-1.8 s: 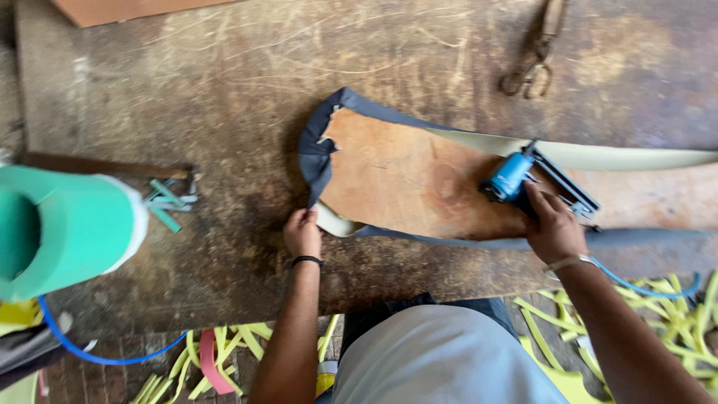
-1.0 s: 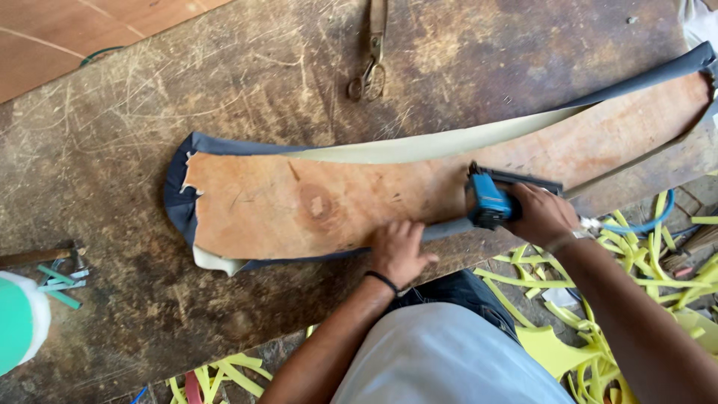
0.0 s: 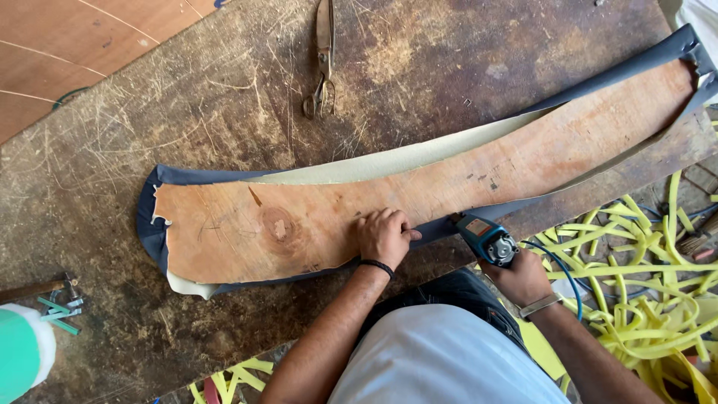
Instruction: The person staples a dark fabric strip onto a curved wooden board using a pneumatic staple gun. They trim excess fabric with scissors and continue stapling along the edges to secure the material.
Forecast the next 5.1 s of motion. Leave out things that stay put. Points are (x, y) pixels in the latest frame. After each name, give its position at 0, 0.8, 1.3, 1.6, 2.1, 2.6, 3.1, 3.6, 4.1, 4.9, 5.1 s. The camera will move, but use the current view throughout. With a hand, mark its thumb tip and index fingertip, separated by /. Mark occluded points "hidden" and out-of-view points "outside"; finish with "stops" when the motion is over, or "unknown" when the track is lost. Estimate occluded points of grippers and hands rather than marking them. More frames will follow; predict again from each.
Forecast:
blue pneumatic staple gun: (489, 241) (440, 250) (273, 262) (265, 263) (262, 272) (203, 296) (370, 286) (603, 283) (637, 212) (615, 217) (561, 257)
curved wooden board with dark fabric cover: (432, 191) (432, 195) (390, 195) (378, 205) (364, 202) (369, 202) (383, 200) (383, 200) (408, 190) (411, 195) (412, 195)
left hand: (414, 230)/(404, 226) (273, 279)/(268, 272) (249, 286)/(238, 277) (241, 292)/(241, 293) (234, 254)/(221, 252) (242, 250)/(224, 256) (247, 240)/(234, 234) (531, 233)/(523, 191) (542, 186)/(535, 180) (451, 183)/(448, 172) (344, 180)/(334, 160)
right hand: (482, 260)/(490, 251) (449, 266)/(464, 263) (329, 260)/(343, 243) (323, 257)/(348, 250) (327, 268)/(344, 262) (275, 292)/(291, 284) (399, 292)/(419, 294) (574, 298)/(583, 306) (598, 236)/(612, 223) (589, 244)/(599, 236) (554, 277)/(556, 252)

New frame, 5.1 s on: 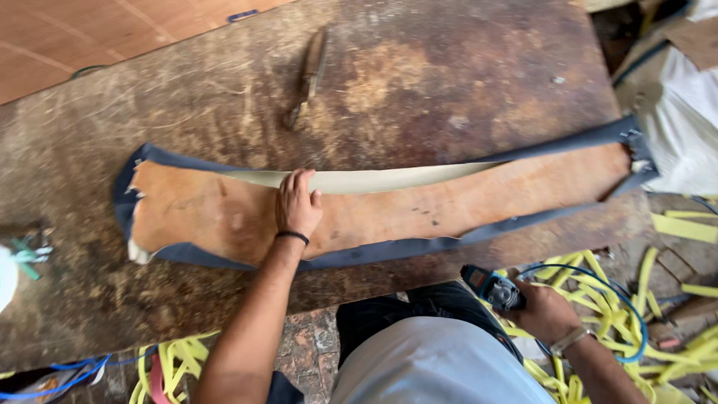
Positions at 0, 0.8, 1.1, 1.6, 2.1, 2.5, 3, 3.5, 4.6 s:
blue pneumatic staple gun: (494, 288) (418, 91) stops
large metal scissors: (307, 83) (307, 83) (292, 74) (304, 106) (224, 164) (211, 170) (232, 166) (271, 158) (327, 153)
curved wooden board with dark fabric cover: (379, 215) (400, 229) (376, 231) (368, 223) (367, 228) (357, 223) (362, 222) (386, 220) (388, 219)
left hand: (319, 193)/(312, 172) (263, 208)/(262, 210) (241, 197)/(240, 202) (243, 204)/(241, 205) (242, 202)/(239, 203) (242, 201)/(238, 199) (241, 196)/(237, 195) (284, 199)/(283, 205) (298, 210)/(294, 191)
right hand: (498, 311)/(504, 288) (392, 112)/(389, 91) (288, 117)/(301, 98) (325, 131)/(334, 139) (274, 174)/(284, 141) (266, 167)/(276, 150) (283, 171)/(298, 150) (325, 168)/(332, 134) (381, 163)/(391, 140)

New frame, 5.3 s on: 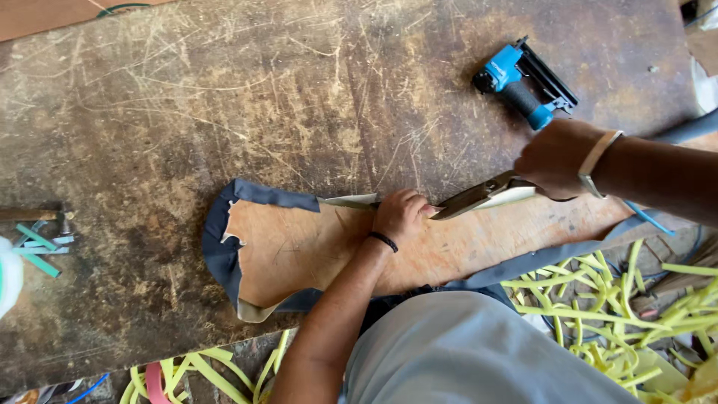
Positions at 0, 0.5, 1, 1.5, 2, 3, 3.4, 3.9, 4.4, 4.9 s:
large metal scissors: (491, 187) (618, 181) (595, 182) (598, 193) (710, 224) (702, 247) (707, 248) outside outside outside
curved wooden board with dark fabric cover: (482, 236) (509, 236) (518, 242) (513, 243) (495, 250) (500, 257) (505, 256) (481, 259) (492, 253) (486, 252)
left hand: (430, 210)/(420, 211) (491, 224)/(466, 210) (513, 219)/(504, 221) (513, 216)/(503, 217) (565, 228)/(542, 208) (597, 220)/(597, 223) (602, 216)/(605, 217) (616, 187)/(611, 183) (628, 207)/(632, 209) (617, 206)/(625, 208)
right hand: (543, 185)/(549, 177) (670, 211)/(660, 166) (639, 175)/(633, 167) (646, 184)/(647, 179) outside (709, 266)/outside (716, 280)/outside outside outside outside

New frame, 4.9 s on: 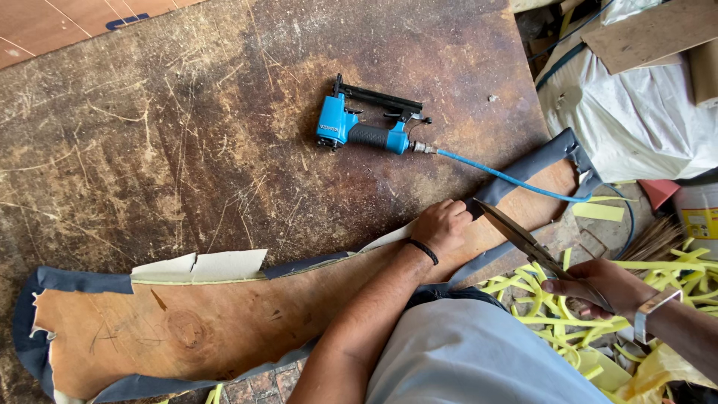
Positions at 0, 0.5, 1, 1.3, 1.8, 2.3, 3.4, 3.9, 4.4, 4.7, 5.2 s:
blue pneumatic staple gun: (367, 121) (367, 121) (367, 121) (367, 121) (353, 112) (461, 194) (467, 180) (467, 180) (467, 180) (467, 180) (454, 184)
large metal scissors: (536, 250) (400, 178) (299, 175) (249, 143) stops
curved wooden board with dark fabric cover: (337, 286) (335, 289) (347, 282) (335, 286) (287, 283) (298, 229) (363, 187) (368, 174) (348, 177) (359, 171) (352, 173)
left hand: (457, 221)/(462, 223) (389, 242)/(380, 217) (305, 258)/(306, 252) (313, 287)/(301, 262) (263, 288)/(244, 272) (252, 298)/(246, 294) (397, 116)/(398, 93) (450, 81)/(449, 40) (440, 91)/(437, 53) (427, 95)/(437, 44) (417, 99)/(433, 44)
right hand: (546, 284)/(574, 301) (422, 217)/(444, 218) (303, 203)/(330, 199) (333, 159)/(337, 127) (352, 143)/(357, 114) (444, 217)/(465, 199) (459, 101)/(445, 97) (452, 101)/(437, 101) (446, 97)/(432, 97) (447, 82)/(434, 92) (445, 203)/(467, 188)

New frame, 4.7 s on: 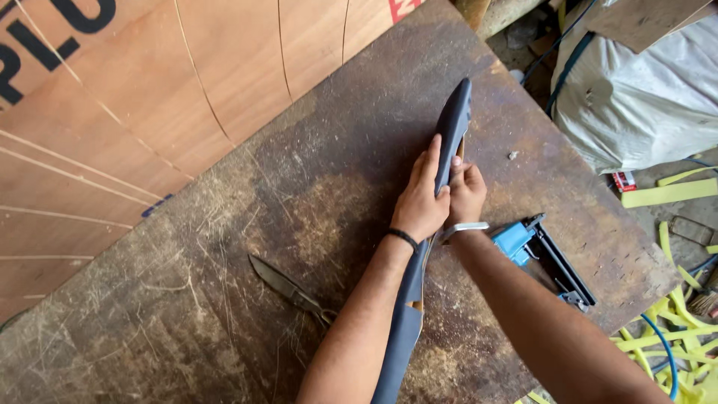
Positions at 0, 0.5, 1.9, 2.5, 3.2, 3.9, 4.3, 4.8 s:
blue pneumatic staple gun: (536, 256) (519, 256) (503, 221) (524, 252) (524, 252) (524, 252) (524, 252) (499, 240)
curved wooden board with dark fabric cover: (409, 292) (403, 306) (415, 312) (411, 314) (408, 305) (413, 328) (411, 323) (407, 323)
left hand: (446, 188)/(434, 138) (438, 196)/(429, 143) (442, 213)/(437, 151) (455, 208)/(435, 153) (426, 244)/(416, 200) (436, 297)/(414, 256) (423, 273)/(407, 222) (420, 275)/(405, 227)
right hand: (461, 160)/(452, 173) (517, 280)/(536, 251) (496, 239)/(499, 237) (440, 269)/(441, 259) (443, 222)/(421, 239) (438, 234)/(420, 245) (448, 237)/(458, 235) (487, 259)/(494, 257)

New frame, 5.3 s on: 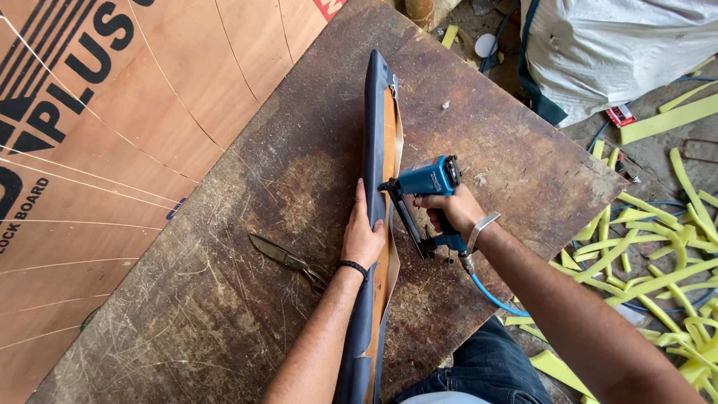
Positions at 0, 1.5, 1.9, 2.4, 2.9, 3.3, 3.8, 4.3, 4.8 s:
blue pneumatic staple gun: (426, 193) (469, 216) (469, 216) (469, 216) (469, 216) (455, 209) (417, 207) (412, 237) (480, 218)
curved wooden board with dark fabric cover: (376, 264) (376, 209) (379, 218) (386, 223) (379, 239) (370, 233) (375, 232) (373, 226) (369, 203)
left hand: (381, 221)/(356, 178) (380, 181)/(355, 134) (382, 180)/(357, 138) (386, 233)/(366, 198) (378, 233)/(355, 192) (378, 234)/(351, 192) (378, 236)/(350, 194) (378, 242)/(348, 195) (375, 191)/(340, 152)
right hand: (420, 202)/(427, 205) (395, 231)/(398, 227) (394, 209)/(381, 221) (400, 198)/(392, 206) (407, 222)/(418, 209) (445, 240)/(450, 184) (407, 215)/(417, 218) (408, 249)/(414, 242) (410, 232)/(417, 210)

